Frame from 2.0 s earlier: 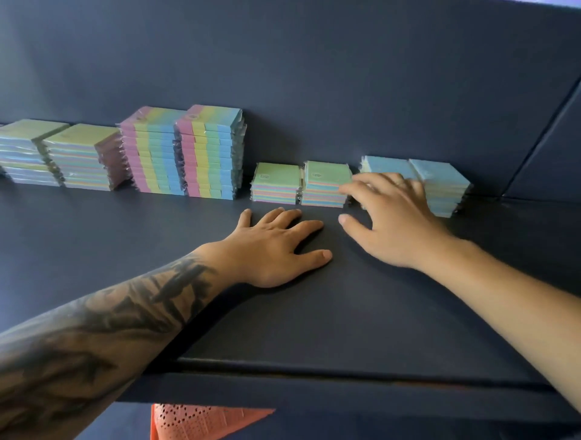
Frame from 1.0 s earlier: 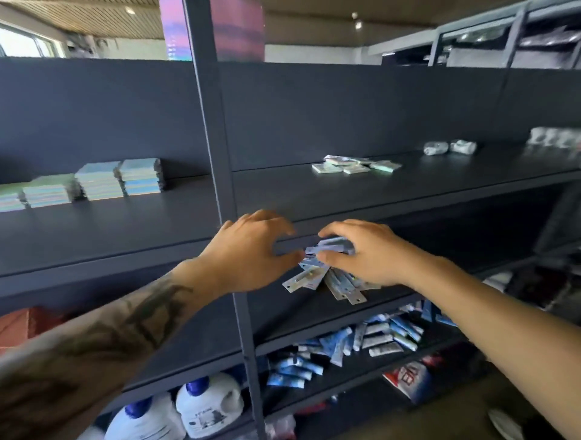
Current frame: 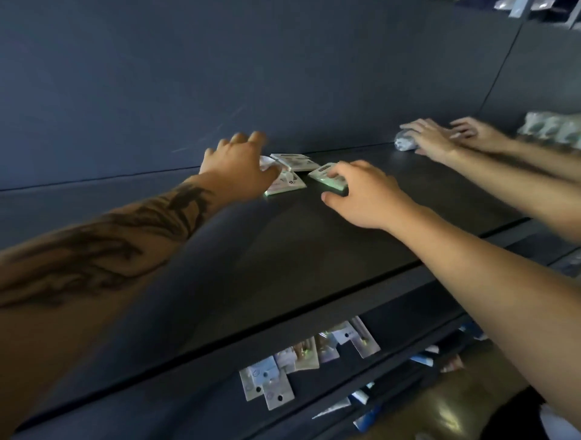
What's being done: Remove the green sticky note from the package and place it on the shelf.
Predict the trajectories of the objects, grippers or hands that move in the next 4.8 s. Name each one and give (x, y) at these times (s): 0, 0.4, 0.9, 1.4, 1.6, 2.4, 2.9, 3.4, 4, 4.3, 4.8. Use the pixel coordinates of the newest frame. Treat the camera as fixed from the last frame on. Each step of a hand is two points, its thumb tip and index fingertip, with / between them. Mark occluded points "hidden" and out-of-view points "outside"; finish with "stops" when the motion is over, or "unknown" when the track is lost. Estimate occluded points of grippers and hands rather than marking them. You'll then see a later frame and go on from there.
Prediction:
green sticky note pack: (268, 163) (266, 166) (268, 181) (208, 248) (65, 402) hidden hidden outside outside outside hidden
green sticky note pack: (329, 177) (322, 173) (326, 184) (299, 221) (181, 331) hidden hidden outside hidden hidden hidden
left hand: (279, 166)/(263, 141) (274, 172)/(266, 165) (281, 192)/(263, 172) (235, 275)/(207, 229) outside/(43, 389) unknown
right hand: (321, 194)/(327, 175) (316, 180)/(324, 169) (319, 192)/(330, 183) (291, 245)/(308, 219) (128, 416)/(184, 323) unknown

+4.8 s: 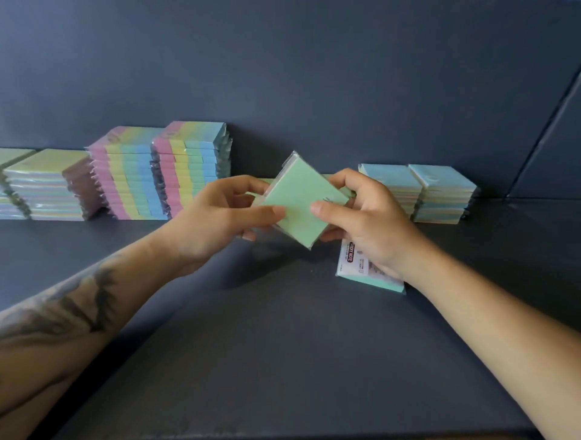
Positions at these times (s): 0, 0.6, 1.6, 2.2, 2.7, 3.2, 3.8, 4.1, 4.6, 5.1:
green sticky note pack: (300, 200) (295, 219) (323, 193) (265, 185) stops
green sticky note pack: (368, 269) (368, 269) (368, 269) (368, 269) (368, 269) (359, 274) (351, 256) (331, 255) (334, 269) (326, 183)
left hand: (287, 214)/(277, 203) (279, 202)/(286, 202) (306, 267)/(298, 233) (301, 273)/(296, 234) (301, 274)/(296, 235) (304, 275)/(302, 237) (320, 247)/(319, 244) (317, 234)/(302, 249) (323, 236)/(302, 267) (304, 265)/(294, 236)
right hand: (312, 208)/(315, 197) (306, 213)/(310, 185) (312, 221)/(318, 180) (254, 205)/(265, 181) (262, 195)/(264, 178) (337, 248)/(338, 238) (357, 247)/(346, 245) (356, 240)/(367, 218) (332, 301)/(333, 242) (322, 198)/(325, 175)

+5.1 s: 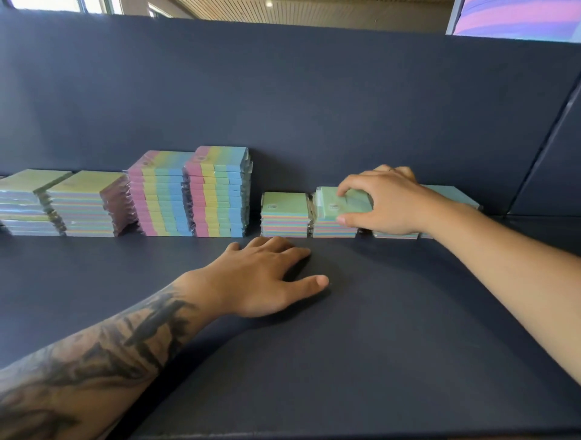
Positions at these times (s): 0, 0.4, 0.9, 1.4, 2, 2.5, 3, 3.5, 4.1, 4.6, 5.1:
left hand: (326, 278)/(312, 251) (325, 277)/(311, 249) (323, 280)/(309, 249) (387, 351)/(354, 291) unknown
right hand: (338, 216)/(339, 194) (332, 208)/(334, 195) (337, 211)/(334, 183) (414, 324)/(402, 281) outside outside outside outside outside outside unknown

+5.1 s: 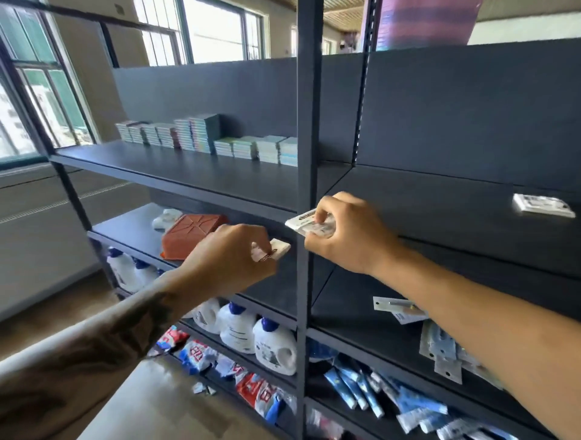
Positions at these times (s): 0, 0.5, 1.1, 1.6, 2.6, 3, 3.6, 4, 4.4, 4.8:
green sticky note pack: (272, 249) (137, 213) (181, 165) (220, 163) (214, 149) (216, 148) (221, 139) stops
green sticky note pack: (310, 223) (180, 187) (210, 163) (229, 161) (221, 159) stops
left hand: (276, 260)/(272, 250) (142, 213)/(133, 216) (182, 168)/(178, 168) (211, 167)/(219, 160) (208, 139)/(209, 149) (212, 146)/(216, 147) (192, 157)/(206, 154) (193, 160)/(206, 156) (192, 158)/(207, 156) (206, 159)/(222, 157)
right hand: (309, 236)/(321, 228) (175, 194)/(180, 172) (207, 169)/(214, 164) (226, 168)/(234, 159) (220, 150)/(218, 147) (207, 155)/(219, 137) (213, 146)/(222, 135) (221, 144)/(228, 137) (223, 143)/(228, 133) (230, 146)/(231, 148)

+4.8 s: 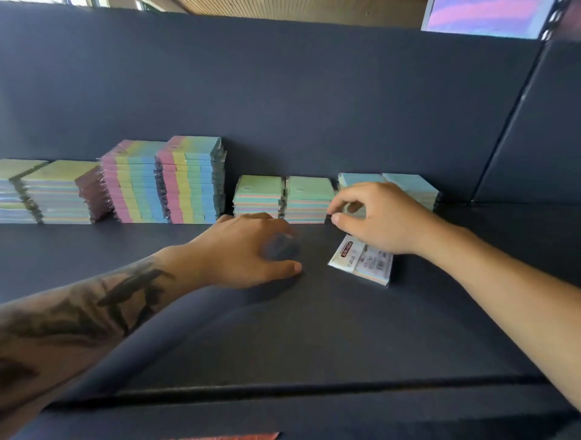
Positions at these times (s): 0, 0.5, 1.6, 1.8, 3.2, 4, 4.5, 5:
green sticky note pack: (362, 260) (366, 260) (336, 253) (328, 235) (309, 182) stops
left hand: (304, 264)/(296, 238) (344, 274)/(351, 249) (331, 235)/(328, 242) (306, 232)/(311, 235) (280, 263)/(278, 246) (297, 294)/(284, 253) outside outside
right hand: (333, 217)/(331, 219) (369, 277)/(367, 258) (341, 282)/(338, 230) (331, 272)/(330, 218) (311, 194)/(311, 169) (339, 288)/(335, 258) outside outside

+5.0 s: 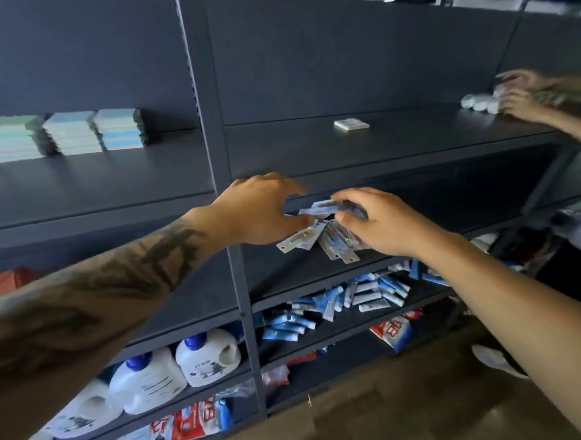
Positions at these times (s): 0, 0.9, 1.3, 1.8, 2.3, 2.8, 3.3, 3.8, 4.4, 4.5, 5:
green sticky note pack: (351, 124) (343, 128) (324, 133) (308, 150) (274, 190) (81, 253) outside (40, 195) (74, 190) (74, 191) (74, 175)
left hand: (314, 215)/(308, 187) (332, 142)/(316, 140) (327, 139)/(313, 131) (329, 148)/(309, 139) (286, 230)/(263, 203) outside outside outside outside/(2, 162) outside/(1, 166) outside
right hand: (338, 213)/(332, 197) (342, 129)/(343, 120) (334, 122)/(336, 124) (331, 144)/(326, 139) (302, 198)/(293, 190) (73, 284)/(54, 270) outside outside outside/(9, 163) outside/(11, 165) outside/(5, 155)

